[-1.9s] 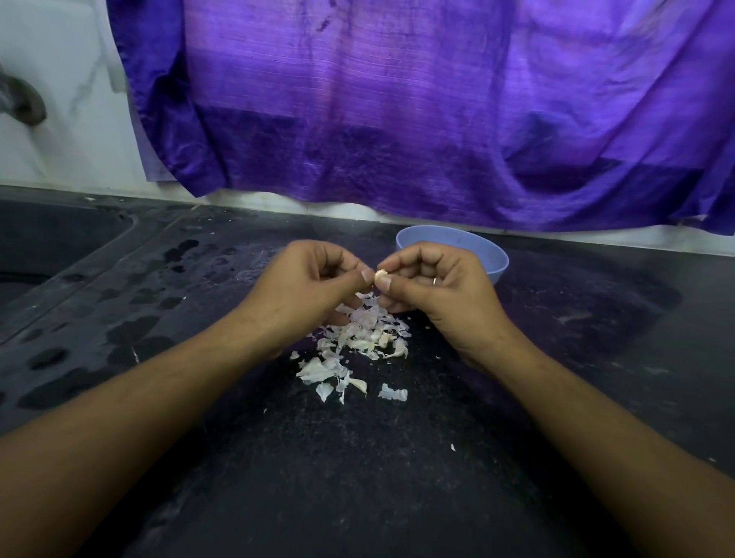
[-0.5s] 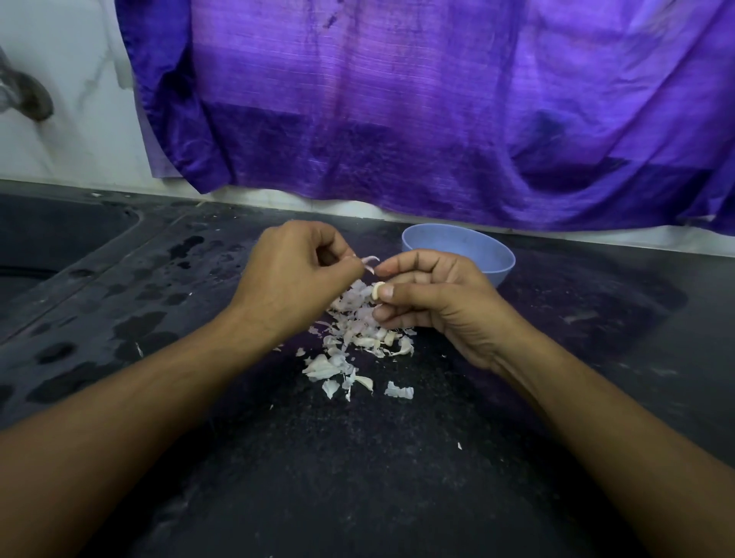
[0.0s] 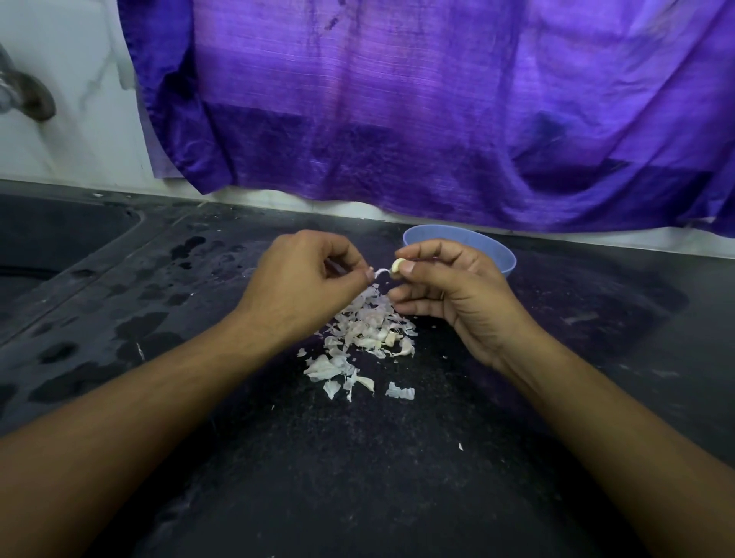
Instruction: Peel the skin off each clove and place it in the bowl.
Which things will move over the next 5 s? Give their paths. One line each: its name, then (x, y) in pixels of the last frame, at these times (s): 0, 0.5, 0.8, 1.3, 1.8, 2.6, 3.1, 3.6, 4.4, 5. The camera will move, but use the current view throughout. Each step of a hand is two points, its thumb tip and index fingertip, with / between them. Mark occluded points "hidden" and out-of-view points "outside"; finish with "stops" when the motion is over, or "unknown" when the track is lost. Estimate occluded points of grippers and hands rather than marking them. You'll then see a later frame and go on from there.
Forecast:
small curved garlic clove: (407, 345) (407, 345) (407, 345) (407, 345) (407, 345) (407, 345) (397, 347) (392, 295) (392, 281) (389, 283)
left hand: (372, 267)/(366, 278) (380, 274)/(378, 273) (386, 273)/(382, 270) (371, 263)/(369, 249) (379, 269)/(369, 270) (377, 272)/(360, 279) (378, 257)/(359, 285) (389, 288)/(384, 295) (394, 275)/(386, 299) (391, 279)/(393, 296)
right hand: (402, 270)/(399, 258) (393, 285)/(397, 269) (391, 287)/(394, 268) (395, 281)/(395, 263) (434, 237)/(441, 230) (403, 304)/(412, 306) (405, 351)/(398, 346) (394, 302)/(390, 293) (393, 289)/(390, 280) (388, 290)/(388, 286)

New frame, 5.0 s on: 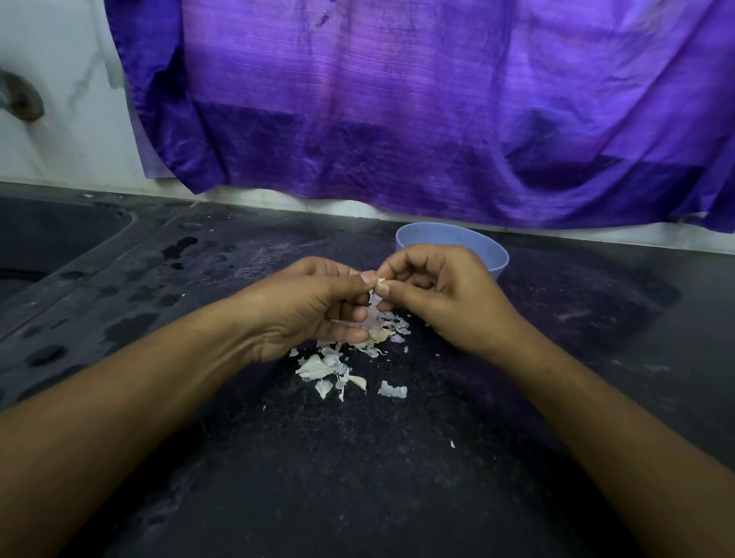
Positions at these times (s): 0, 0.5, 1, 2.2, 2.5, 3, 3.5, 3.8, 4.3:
small curved garlic clove: (380, 282) (386, 284) (380, 274) (377, 270) (378, 273) (379, 276) (375, 280) (374, 278) (386, 253)
left hand: (383, 277)/(384, 294) (378, 281)/(376, 290) (374, 282)/(373, 288) (371, 271)/(368, 276) (373, 271)/(370, 279) (368, 277)/(371, 282) (365, 282)/(368, 286) (364, 276)/(364, 285) (354, 276)/(356, 288)
right hand: (380, 289)/(380, 284) (381, 294)/(380, 286) (382, 285)/(379, 262) (384, 280)/(378, 269) (380, 283)/(376, 271) (383, 279)/(379, 274) (382, 286)/(377, 278) (376, 290)/(373, 273) (390, 263)/(382, 251)

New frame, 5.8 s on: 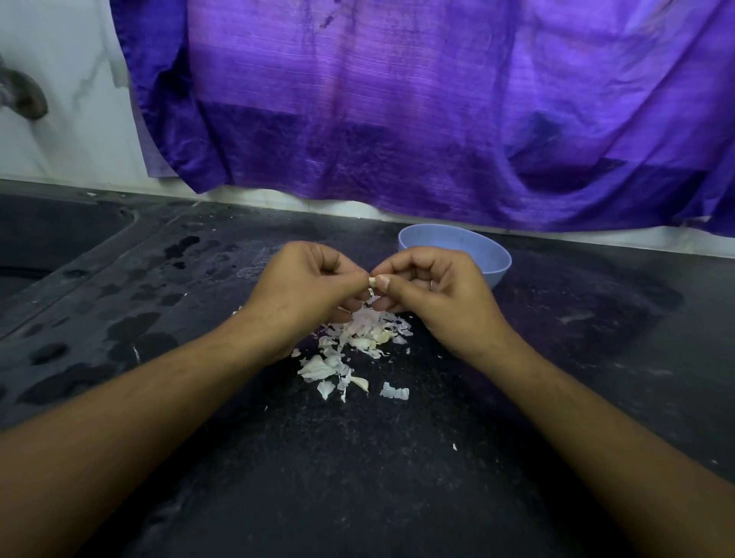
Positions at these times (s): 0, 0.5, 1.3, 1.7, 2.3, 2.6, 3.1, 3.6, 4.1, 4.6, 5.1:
small curved garlic clove: (373, 281) (375, 281) (380, 274) (383, 267) (383, 266) (380, 270) (378, 271) (386, 270) (381, 278) (375, 280) (392, 264)
left hand: (369, 281)/(365, 291) (368, 281)/(369, 288) (380, 272)/(375, 281) (361, 276)/(361, 284) (377, 267)/(372, 283) (371, 270)/(371, 283) (367, 271)/(365, 285) (375, 277)/(354, 286) (377, 277)/(374, 282) (369, 279)/(370, 286) (356, 272)/(358, 281)
right hand: (380, 282)/(377, 277) (379, 287)/(378, 282) (385, 279)/(377, 274) (391, 270)/(378, 267) (388, 277)/(379, 270) (386, 276)/(379, 271) (385, 278)/(374, 274) (390, 273)/(387, 266) (383, 284)/(384, 277) (378, 287)/(379, 277) (389, 273)/(393, 262)

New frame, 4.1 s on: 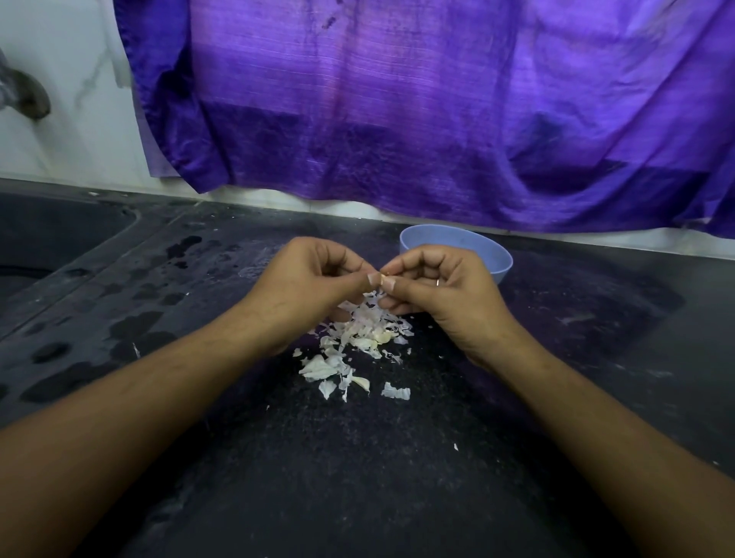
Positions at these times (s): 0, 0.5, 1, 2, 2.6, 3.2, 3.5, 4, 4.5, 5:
small curved garlic clove: (382, 278) (377, 280) (393, 264) (382, 279) (381, 271) (386, 270) (385, 272) (377, 285) (408, 245) hidden
left hand: (379, 277)/(376, 282) (370, 280)/(371, 286) (357, 272)/(359, 281) (375, 286)/(372, 294) (371, 279)/(368, 287) (373, 263)/(371, 276) (379, 271)/(371, 278) (364, 276)/(364, 285) stops
right hand: (384, 284)/(385, 277) (379, 287)/(380, 277) (391, 273)/(394, 262) (382, 283)/(389, 275) (389, 276)/(389, 271) (390, 274)/(381, 263) (384, 285)/(381, 276) (383, 290)/(375, 279) (414, 248)/(414, 239) (465, 240)/(459, 240)

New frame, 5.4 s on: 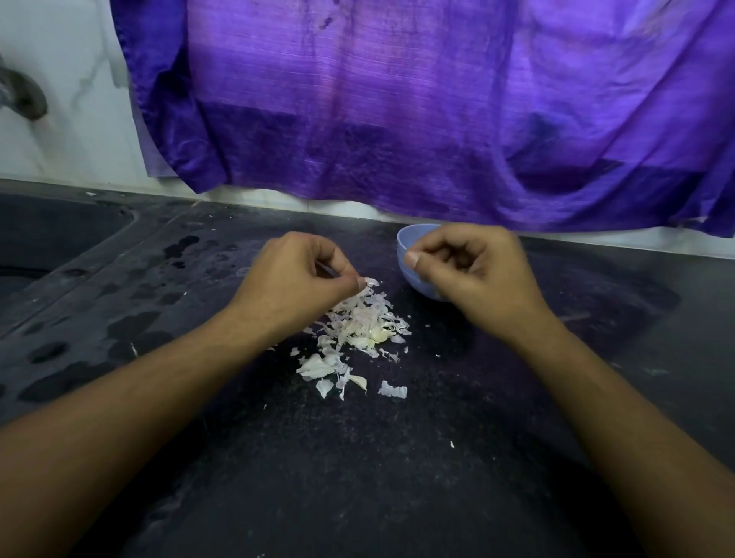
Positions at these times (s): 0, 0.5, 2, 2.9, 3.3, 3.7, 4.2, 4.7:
yellowish garlic clove with thin tip: (380, 335) (379, 336) (393, 270) (384, 283) (388, 278) (391, 275) (388, 280) (368, 288)
left hand: (365, 279)/(352, 286) (368, 277)/(348, 280) (359, 278)/(360, 285) (357, 284)/(368, 287) (375, 287)/(361, 289) (357, 272)/(367, 278) (375, 294)/(370, 287) (369, 289)/(370, 292)
right hand: (409, 260)/(410, 262) (379, 350)/(381, 335) (394, 273)/(400, 271) (384, 291)/(387, 280) (388, 285)/(392, 275) (391, 280)/(394, 273) (384, 287)/(384, 276) (375, 298)/(371, 284)

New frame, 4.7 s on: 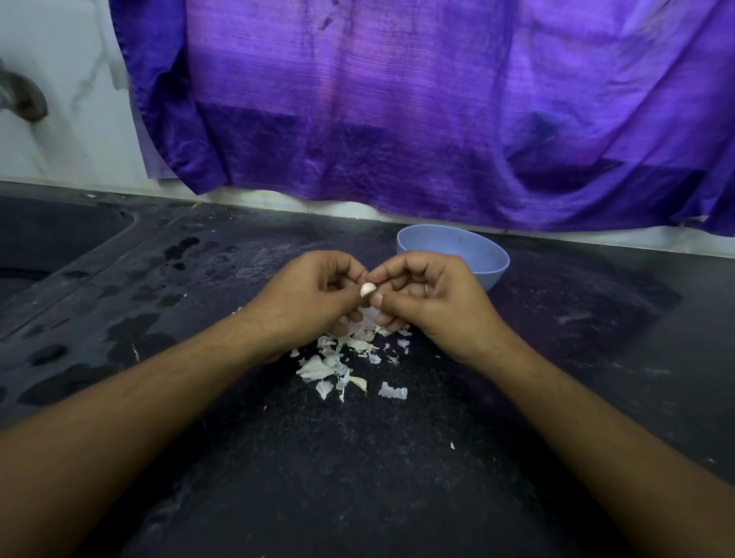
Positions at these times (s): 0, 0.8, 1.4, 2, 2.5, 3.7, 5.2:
yellowish garlic clove with thin tip: (367, 289) (369, 284) (381, 272) (377, 282) (377, 269) (378, 284) (381, 279)
left hand: (368, 290)/(370, 293) (370, 282)/(374, 291) (374, 277)/(377, 282) (366, 286)/(367, 292) (365, 280)/(363, 293) (373, 278)/(370, 285) (350, 253)/(350, 280)
right hand: (375, 299)/(371, 285) (371, 291)/(367, 282) (382, 280)/(381, 271) (378, 287)/(373, 279) (377, 279)/(373, 269) (384, 284)/(381, 279) (386, 281)/(385, 272)

